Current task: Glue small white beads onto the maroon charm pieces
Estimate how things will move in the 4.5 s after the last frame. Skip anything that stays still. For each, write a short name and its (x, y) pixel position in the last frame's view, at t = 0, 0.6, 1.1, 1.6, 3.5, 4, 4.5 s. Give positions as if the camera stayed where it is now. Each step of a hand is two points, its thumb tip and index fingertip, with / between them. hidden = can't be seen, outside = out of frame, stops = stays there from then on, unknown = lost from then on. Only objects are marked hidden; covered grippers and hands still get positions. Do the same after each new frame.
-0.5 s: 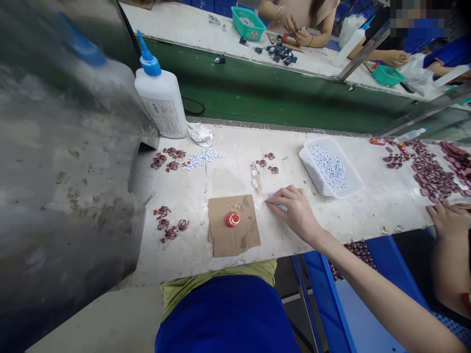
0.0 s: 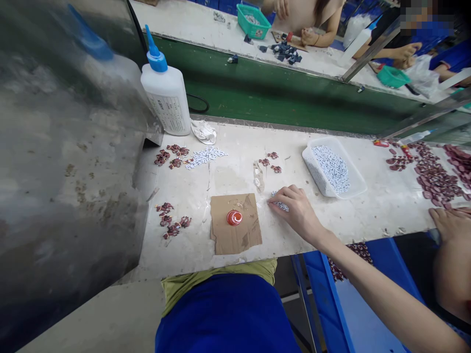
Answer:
maroon charm piece: hidden (204, 260) (223, 251) (225, 254) (261, 152) stops
small white bead: (268, 202) (239, 216) (239, 232) (230, 248) hidden hidden hidden
small white bead: hidden hidden hidden hidden hidden (267, 205) (244, 218)
right hand: (271, 201)/(269, 204) (247, 217)/(241, 220) (245, 234)/(242, 237) (237, 252)/(232, 254) (273, 202)/(271, 204) (271, 208)/(267, 208) (252, 219)/(246, 218)

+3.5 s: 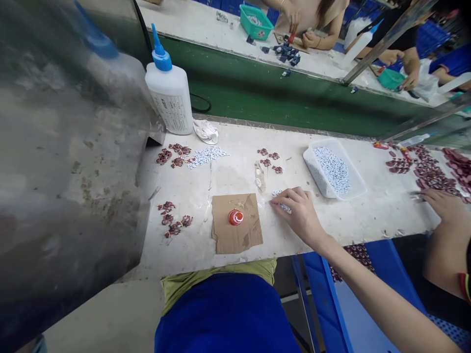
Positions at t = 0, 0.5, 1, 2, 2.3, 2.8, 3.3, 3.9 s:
maroon charm piece: hidden hidden (189, 274) (214, 247) (225, 250) (213, 253) (219, 250) (226, 259)
small white bead: hidden (268, 205) (246, 217) (248, 216) (251, 218) (248, 214) (242, 217) (237, 249)
right hand: (274, 203)/(272, 204) (272, 208)/(269, 208) (253, 219)/(247, 218) (252, 219)/(249, 217) (253, 221)/(253, 218) (253, 217)/(248, 218) (251, 218)/(245, 219) (243, 253)/(239, 252)

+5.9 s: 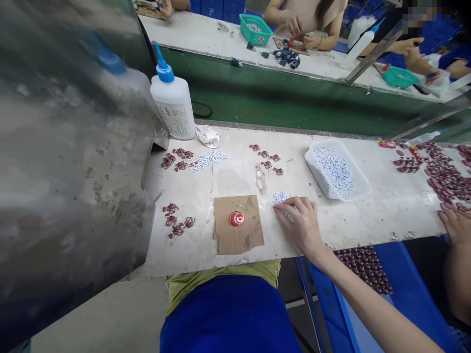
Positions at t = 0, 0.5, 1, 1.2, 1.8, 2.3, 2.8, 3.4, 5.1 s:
maroon charm piece: hidden hidden (196, 280) (202, 254) (214, 249) (216, 251) (229, 253) (230, 254) (255, 161)
small white bead: hidden (268, 216) (270, 219) (270, 217) (252, 219) (240, 217) (242, 226) (232, 250) hidden
right hand: (280, 208)/(276, 209) (276, 222)/(266, 219) (272, 219)/(273, 220) (275, 221)/(271, 220) (257, 221)/(254, 221) (248, 218)/(241, 220) (249, 230)/(244, 230) (240, 257)/(230, 255) (286, 217)/(275, 216)

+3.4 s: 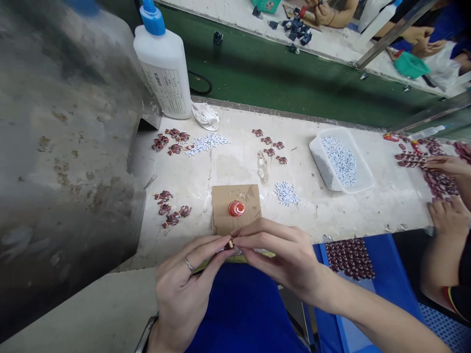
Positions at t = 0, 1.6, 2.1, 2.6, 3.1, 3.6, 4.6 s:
maroon charm piece: (229, 245) (259, 145) stops
maroon charm piece: hidden hidden hidden (185, 264) (208, 239) (223, 242) (226, 250)
small white bead: hidden hidden (275, 210) (248, 209) (242, 208) (234, 235) hidden
right hand: (243, 251)/(232, 250) (287, 208)/(276, 206) (282, 214)/(274, 213) (258, 211)/(252, 212) (250, 210)/(241, 210) (242, 241)/(235, 239) (247, 258)/(229, 252)

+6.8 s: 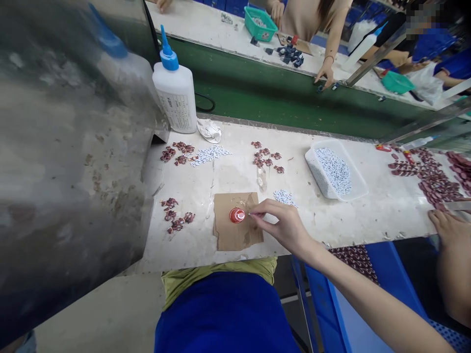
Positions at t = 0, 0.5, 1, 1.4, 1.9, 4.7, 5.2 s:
maroon charm piece: hidden hidden (194, 268) (212, 243) (220, 255) (268, 142) (268, 142)
small white bead: (249, 214) (243, 213) (249, 213) (255, 225) (249, 241) hidden hidden
right hand: (255, 215)/(250, 216) (250, 215)/(244, 217) (255, 216)/(251, 216) (259, 228)/(257, 228) (253, 245)/(251, 245) (279, 201)/(276, 201) (266, 210)/(263, 212)

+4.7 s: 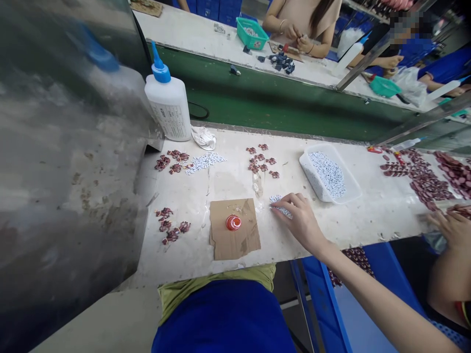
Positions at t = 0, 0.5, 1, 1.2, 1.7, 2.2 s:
maroon charm piece: hidden hidden hidden (182, 270) (216, 267) (223, 266)
small white bead: hidden (257, 217) (239, 222) (239, 223) (239, 245) (229, 261)
right hand: (275, 207)/(272, 207) (262, 217)/(260, 219) (246, 224)/(240, 226) (247, 224)/(242, 227) (244, 248)/(242, 249) (237, 265)/(231, 266)

